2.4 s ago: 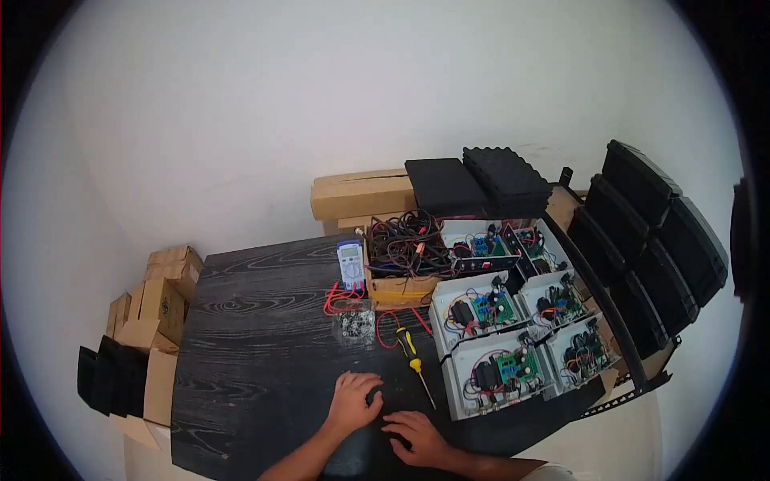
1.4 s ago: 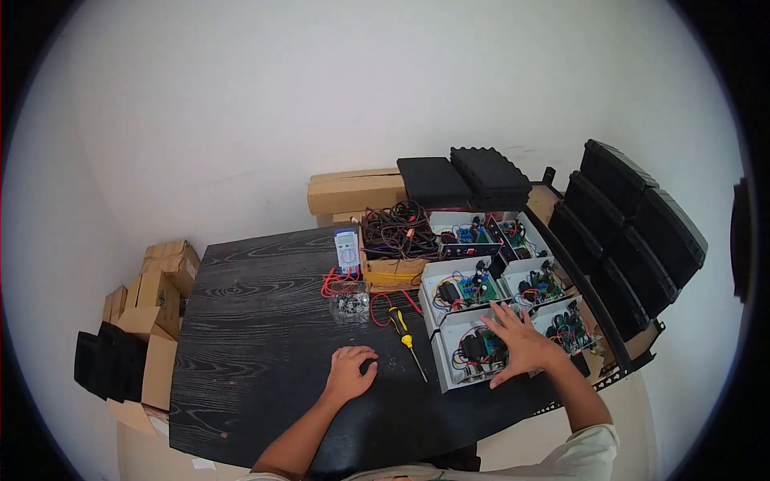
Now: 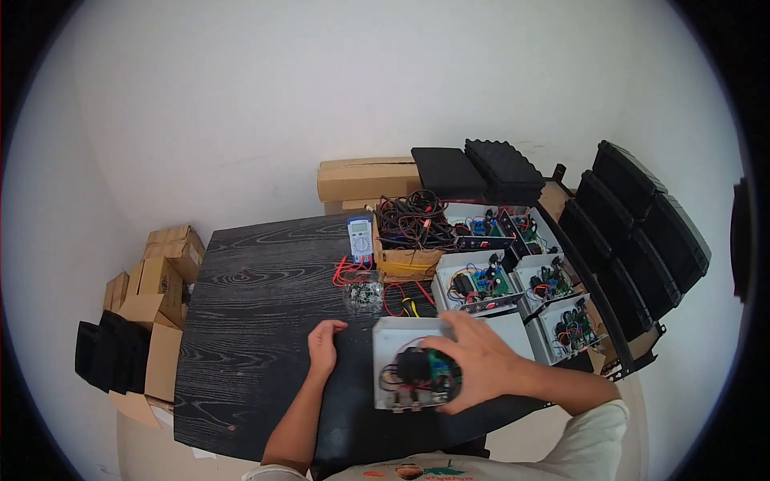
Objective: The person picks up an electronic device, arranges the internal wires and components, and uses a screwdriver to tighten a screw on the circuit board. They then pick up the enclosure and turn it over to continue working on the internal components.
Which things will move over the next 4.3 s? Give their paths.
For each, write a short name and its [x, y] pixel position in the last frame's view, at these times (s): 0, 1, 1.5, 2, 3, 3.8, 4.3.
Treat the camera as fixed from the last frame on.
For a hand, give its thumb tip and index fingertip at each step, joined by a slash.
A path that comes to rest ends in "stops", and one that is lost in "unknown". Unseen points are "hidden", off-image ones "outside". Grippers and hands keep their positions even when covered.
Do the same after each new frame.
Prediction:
open grey metal enclosure with green circuit board and black transformer: [423, 364] [368, 360] stops
left hand: [328, 320]/[343, 325] [322, 313]/[338, 322] [341, 317]/[345, 320] [338, 317]/[342, 317] [342, 320]/[346, 307] [343, 318]/[345, 315] [340, 316]/[344, 315]
right hand: [445, 403]/[425, 346] [373, 389]/[353, 347] [369, 390]/[361, 344] [367, 317]/[371, 302] [370, 300]/[367, 295] [345, 319]/[343, 313] [372, 293]/[369, 287]

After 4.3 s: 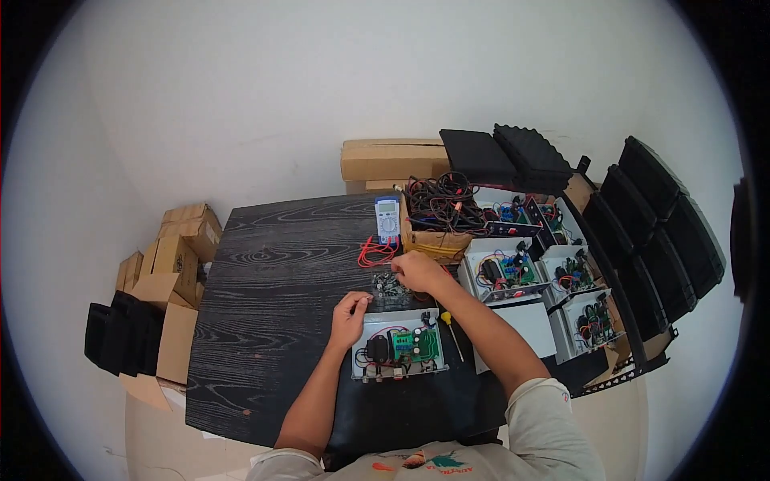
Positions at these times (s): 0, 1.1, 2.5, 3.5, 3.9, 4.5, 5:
right hand: [399, 275]/[396, 270] [392, 283]/[390, 280] [394, 279]/[394, 277] [395, 284]/[391, 282] [372, 295]/[372, 290] stops

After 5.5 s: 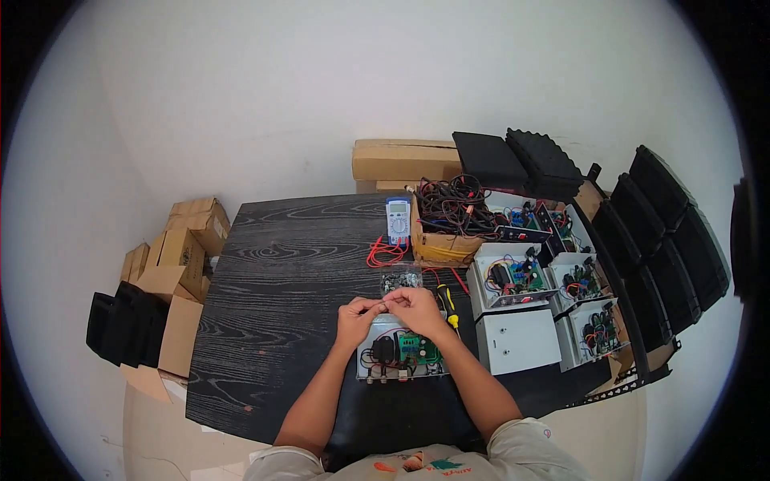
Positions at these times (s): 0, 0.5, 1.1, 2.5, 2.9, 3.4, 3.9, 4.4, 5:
left hand: [381, 307]/[381, 301] [380, 306]/[382, 297] [383, 310]/[383, 300] [392, 346]/[390, 335] [387, 358]/[387, 341] [385, 356]/[385, 338] [384, 358]/[386, 338] [384, 360]/[387, 339] [380, 346]/[380, 329]
right hand: [386, 304]/[386, 300] [384, 304]/[386, 299] [388, 305]/[388, 301] [415, 352]/[416, 328] [408, 346]/[410, 323] [436, 364]/[434, 351] [437, 362]/[433, 356] stops

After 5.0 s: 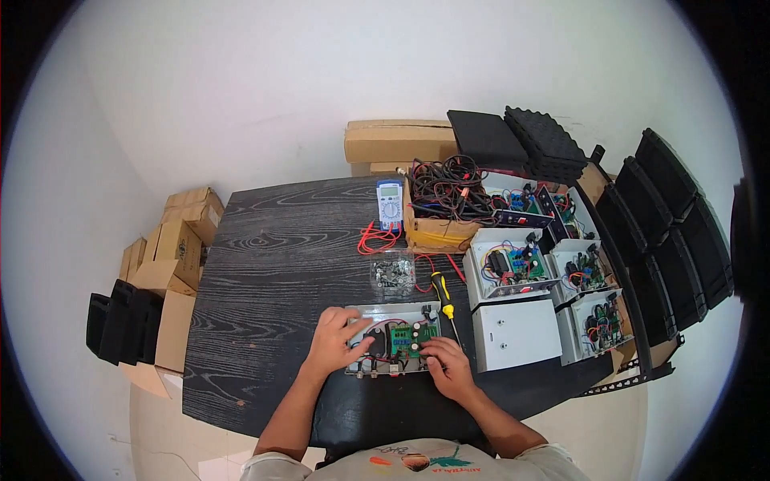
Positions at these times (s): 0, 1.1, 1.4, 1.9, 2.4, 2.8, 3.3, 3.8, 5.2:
open grey metal enclosure with green circuit board and black transformer: [392, 340] [376, 358] [363, 354] [372, 338] [374, 335] [391, 321] [371, 308] [370, 312] [368, 319]
left hand: [369, 340]/[369, 322] [346, 413]/[359, 400] [371, 404]/[378, 393] [402, 380]/[392, 367] [390, 378]/[384, 364] [404, 376]/[386, 359] [387, 355]/[373, 335] [386, 361]/[372, 336] [362, 343]/[375, 327]
right hand: [428, 358]/[424, 352] [383, 344]/[387, 322] [351, 345]/[357, 317] [400, 321]/[390, 299] [422, 371]/[429, 336] [388, 379]/[404, 330] [376, 361]/[379, 332] [378, 364]/[381, 339] [388, 266]/[386, 263]

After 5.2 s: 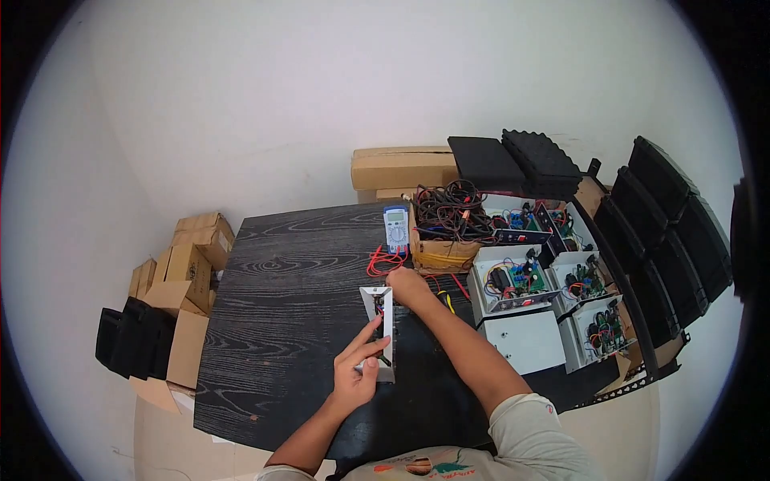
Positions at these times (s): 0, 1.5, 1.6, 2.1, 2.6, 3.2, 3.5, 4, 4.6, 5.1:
right hand: [396, 286]/[394, 284] [399, 351]/[407, 348] [398, 353]/[408, 348] [400, 353]/[409, 343] [398, 352]/[400, 343] [399, 351]/[398, 342] [399, 353]/[396, 347] [401, 354]/[402, 348] [400, 353]/[407, 342] [398, 355]/[408, 339]

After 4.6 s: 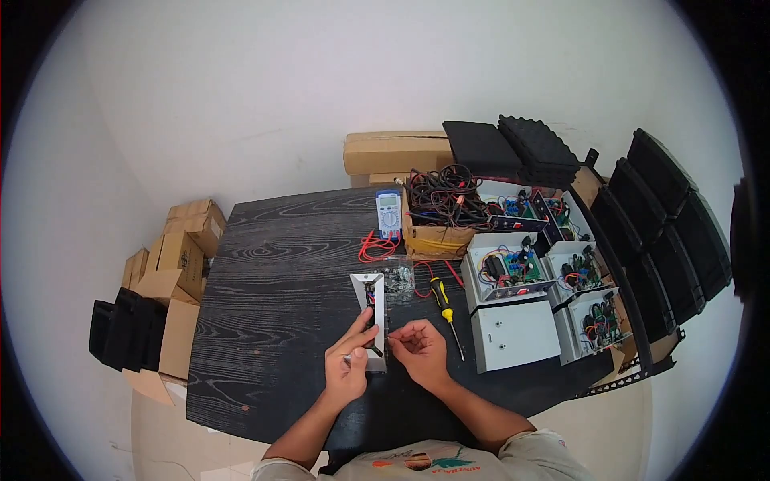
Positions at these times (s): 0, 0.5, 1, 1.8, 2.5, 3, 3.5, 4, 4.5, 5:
open grey metal enclosure with green circuit board and black transformer: [372, 322] [372, 322] [371, 322] [372, 321] [375, 322] [392, 320] [402, 331] [381, 341] stops
left hand: [359, 346]/[375, 326] [359, 345]/[375, 327] [359, 345]/[374, 327] [359, 345]/[376, 327] [363, 347]/[378, 326] [396, 372]/[395, 317] [397, 373]/[390, 284] [385, 377]/[403, 305] [405, 347]/[398, 299] [381, 311]/[376, 300]
right hand: [391, 342]/[399, 331] [389, 344]/[400, 328] [390, 340]/[391, 332] [401, 353]/[391, 336] [393, 343]/[392, 334] [411, 334]/[414, 307] [449, 317]/[451, 294] [411, 273]/[410, 265] [394, 278]/[393, 277] [385, 304]/[382, 299]

